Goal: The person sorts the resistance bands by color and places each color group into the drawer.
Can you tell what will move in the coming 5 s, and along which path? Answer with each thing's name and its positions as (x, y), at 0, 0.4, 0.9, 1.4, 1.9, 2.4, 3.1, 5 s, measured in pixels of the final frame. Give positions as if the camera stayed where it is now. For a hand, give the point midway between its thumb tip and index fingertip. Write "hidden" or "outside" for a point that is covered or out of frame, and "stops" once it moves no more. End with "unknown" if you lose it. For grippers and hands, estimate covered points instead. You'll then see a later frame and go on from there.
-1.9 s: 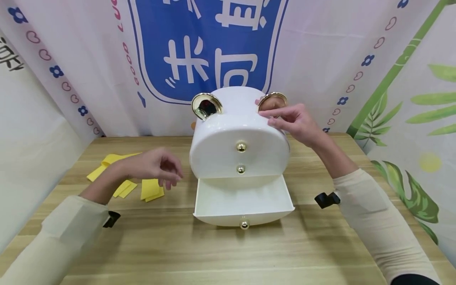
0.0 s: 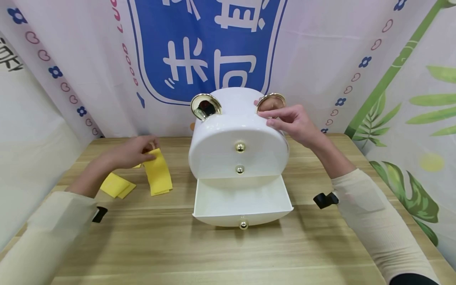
yellow resistance band: (158, 172) (166, 170) (178, 169) (201, 173) (247, 178) (251, 200) (242, 202) (235, 203)
left hand: (153, 154) (158, 153) (165, 152) (189, 159) (246, 165) (246, 194) (224, 198) unknown

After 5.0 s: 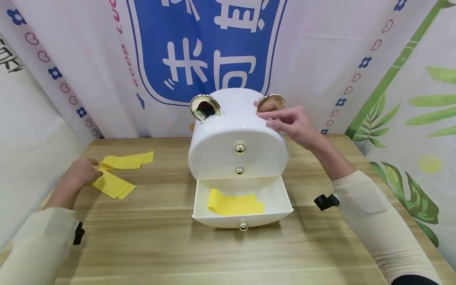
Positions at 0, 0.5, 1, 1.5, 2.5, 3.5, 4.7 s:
yellow resistance band: hidden hidden (116, 177) (144, 165) (180, 162) (249, 183) (240, 203)

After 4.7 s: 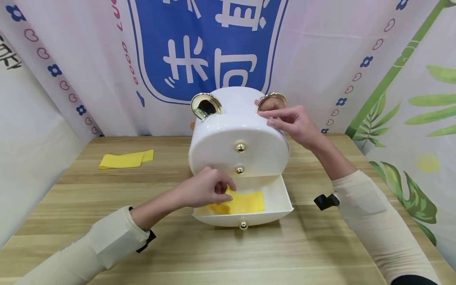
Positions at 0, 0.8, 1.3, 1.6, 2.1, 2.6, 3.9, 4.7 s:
yellow resistance band: (126, 160) (126, 160) (126, 160) (126, 160) (129, 159) (131, 159) (153, 157) hidden
left hand: (227, 195) (182, 182) (137, 152) (115, 150) unknown

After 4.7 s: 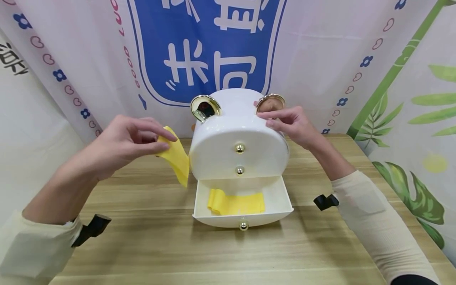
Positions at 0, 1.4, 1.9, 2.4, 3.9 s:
yellow resistance band: (177, 156) (256, 193) (244, 201) (237, 191) (237, 191)
left hand: (166, 144) (245, 187) (231, 193) (222, 196) unknown

